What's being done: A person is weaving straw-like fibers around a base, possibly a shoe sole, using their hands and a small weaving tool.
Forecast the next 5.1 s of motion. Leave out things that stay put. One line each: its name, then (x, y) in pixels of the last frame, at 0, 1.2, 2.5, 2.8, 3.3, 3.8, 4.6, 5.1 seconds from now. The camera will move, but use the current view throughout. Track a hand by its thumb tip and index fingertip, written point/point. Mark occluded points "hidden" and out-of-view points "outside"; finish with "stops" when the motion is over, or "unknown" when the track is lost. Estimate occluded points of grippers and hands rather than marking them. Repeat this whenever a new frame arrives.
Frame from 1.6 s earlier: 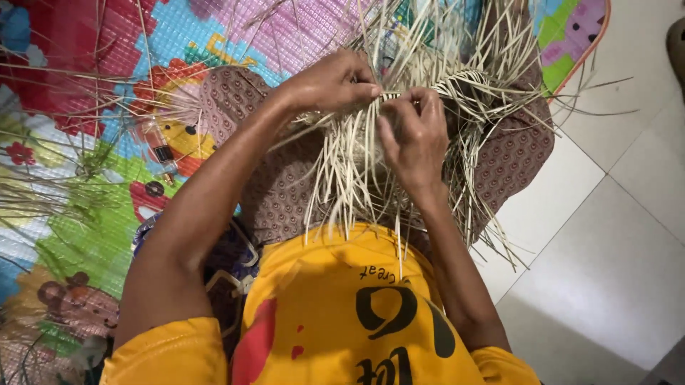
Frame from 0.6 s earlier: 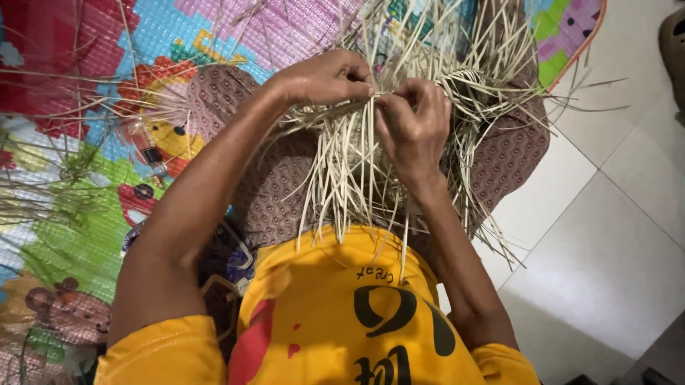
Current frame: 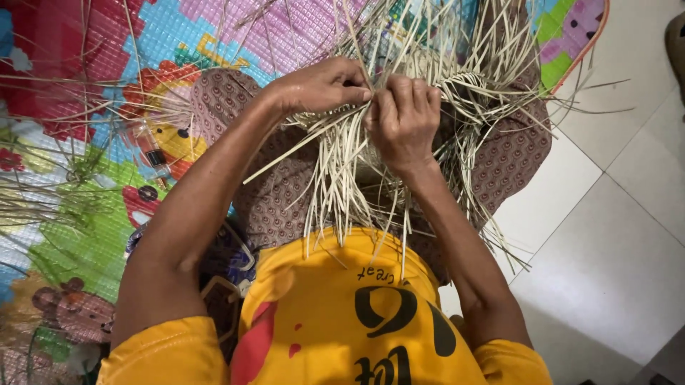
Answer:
left hand: (366, 96)/(354, 100) (367, 101)/(357, 106) (367, 99)/(359, 107) (367, 98)/(361, 106) (367, 99)/(360, 108) (368, 101)/(354, 107) (348, 84)/(363, 93) (376, 94)/(358, 109)
right hand: (375, 88)/(379, 86) (387, 106)/(393, 119) (366, 107)/(376, 96) (365, 108)/(374, 95) (371, 104)/(373, 98) (374, 98)/(383, 107) (419, 110)/(415, 100) (416, 132)/(402, 129)

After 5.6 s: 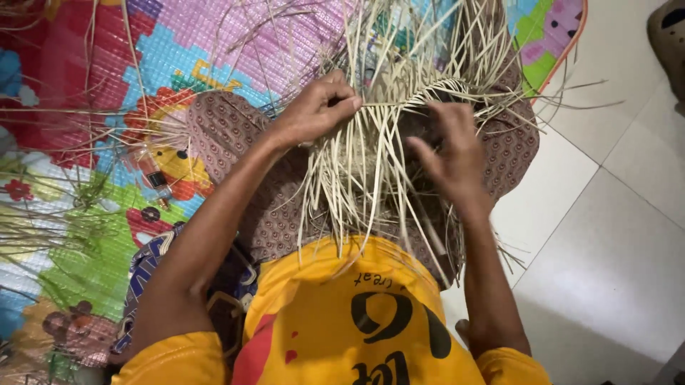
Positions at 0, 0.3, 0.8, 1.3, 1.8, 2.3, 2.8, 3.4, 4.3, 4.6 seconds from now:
partly woven straw basket: (398, 135) (387, 134) (387, 133) (383, 133) (385, 137) (384, 138) (387, 141) (388, 141) (388, 140) (390, 136)
right hand: (415, 137)/(425, 103) (375, 110)/(383, 87) (363, 116)/(370, 99) (360, 116)/(364, 112) (363, 112)/(362, 107) (365, 99)/(368, 104) (363, 120)/(362, 116) (378, 137)/(386, 107) (363, 117)/(364, 102) (363, 125)/(365, 117)

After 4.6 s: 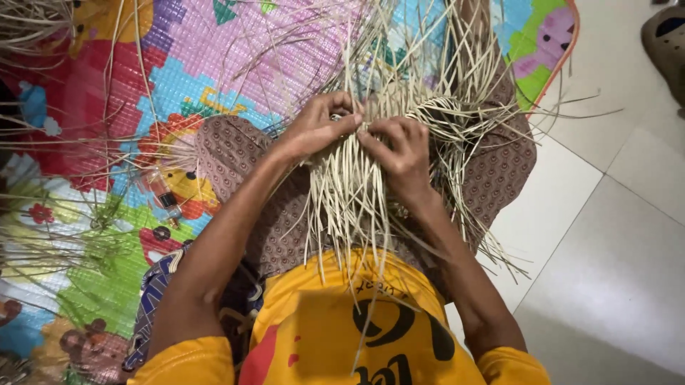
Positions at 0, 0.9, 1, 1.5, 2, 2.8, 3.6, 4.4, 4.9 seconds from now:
left hand: (357, 131)/(355, 126) (360, 128)/(351, 135) (361, 129)/(352, 137) (371, 134)/(360, 132) (363, 128)/(364, 124) (364, 118)/(363, 123) (370, 126)/(366, 129) (378, 133)/(370, 137) (377, 145)/(371, 145)
right hand: (360, 142)/(361, 136) (377, 142)/(376, 139) (376, 141)/(376, 138) (365, 115)/(369, 109) (361, 130)/(367, 123) (369, 139)/(370, 134) (375, 128)/(376, 120) (398, 140)/(399, 137) (376, 133)/(376, 128)

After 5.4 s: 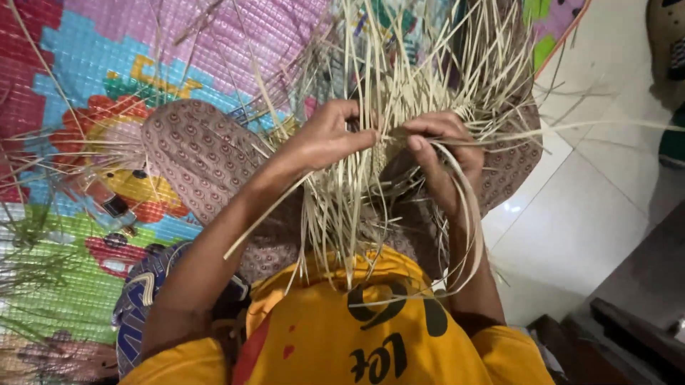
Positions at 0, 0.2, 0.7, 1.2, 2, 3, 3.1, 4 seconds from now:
left hand: (381, 138)/(366, 133) (380, 134)/(360, 136) (384, 138)/(374, 132) (379, 123)/(369, 124) (375, 127)/(360, 129) (389, 131)/(376, 128) (390, 126)/(361, 123) (385, 130)/(385, 118)
right hand: (408, 141)/(405, 129) (400, 140)/(405, 138) (384, 133)/(398, 123) (380, 144)/(379, 140) (391, 128)/(395, 133) (392, 133)/(403, 122) (397, 136)/(403, 131) (396, 138)/(409, 114)

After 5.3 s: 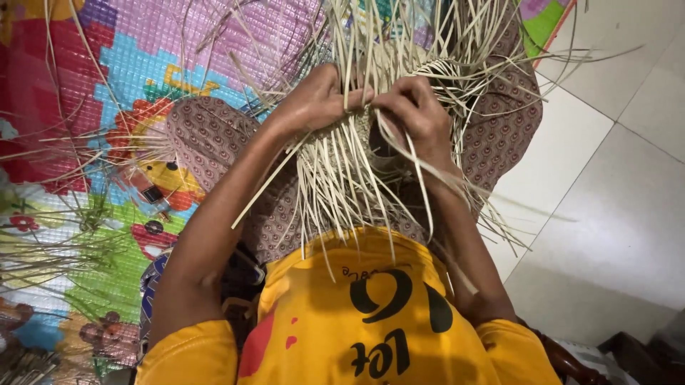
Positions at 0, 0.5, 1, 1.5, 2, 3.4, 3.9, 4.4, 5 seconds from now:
left hand: (371, 90)/(338, 97) (372, 102)/(355, 102) (373, 98)/(361, 104) (382, 95)/(361, 100) (373, 97)/(363, 103) (380, 91)/(369, 91) (385, 96)/(371, 89) (385, 92)/(363, 58) (384, 92)/(355, 76)
right hand: (378, 101)/(383, 99) (378, 83)/(383, 79) (376, 113)/(377, 115) (384, 104)/(383, 95) (393, 71)/(392, 67) (401, 78)/(397, 74) (399, 62)/(401, 65) (395, 69)/(398, 54) (400, 71)/(404, 66)

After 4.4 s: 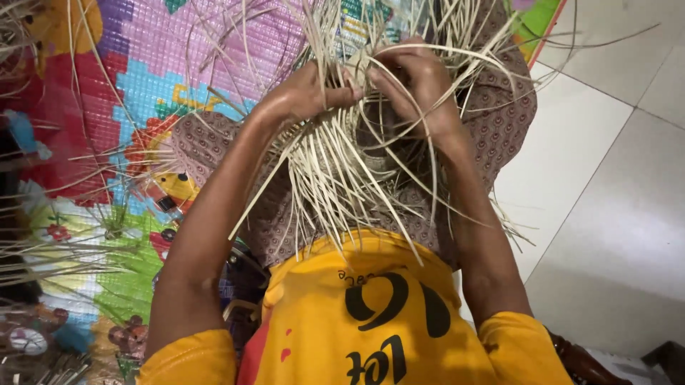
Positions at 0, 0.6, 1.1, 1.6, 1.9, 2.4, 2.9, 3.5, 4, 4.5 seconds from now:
partly woven straw basket: (375, 118) (374, 116) (373, 116) (379, 117) (375, 119) (376, 118) (382, 124) (382, 130) (376, 122) (379, 117)
left hand: (363, 96)/(347, 67) (365, 96)/(340, 85) (364, 99)/(351, 91) (369, 99)/(350, 100) (363, 101)/(352, 107) (373, 103)/(363, 75) (372, 87)/(362, 84) (316, 10)/(296, 18) (346, 80)/(292, 67) (354, 90)/(321, 98)
right hand: (372, 73)/(375, 60) (380, 76)/(382, 70) (377, 70)/(377, 59) (376, 42)/(377, 38) (399, 17)/(397, 24) (365, 126)/(356, 111) (342, 175)/(313, 180) (395, 160)/(369, 156) (388, 84)/(378, 76) (434, 81)/(429, 80)

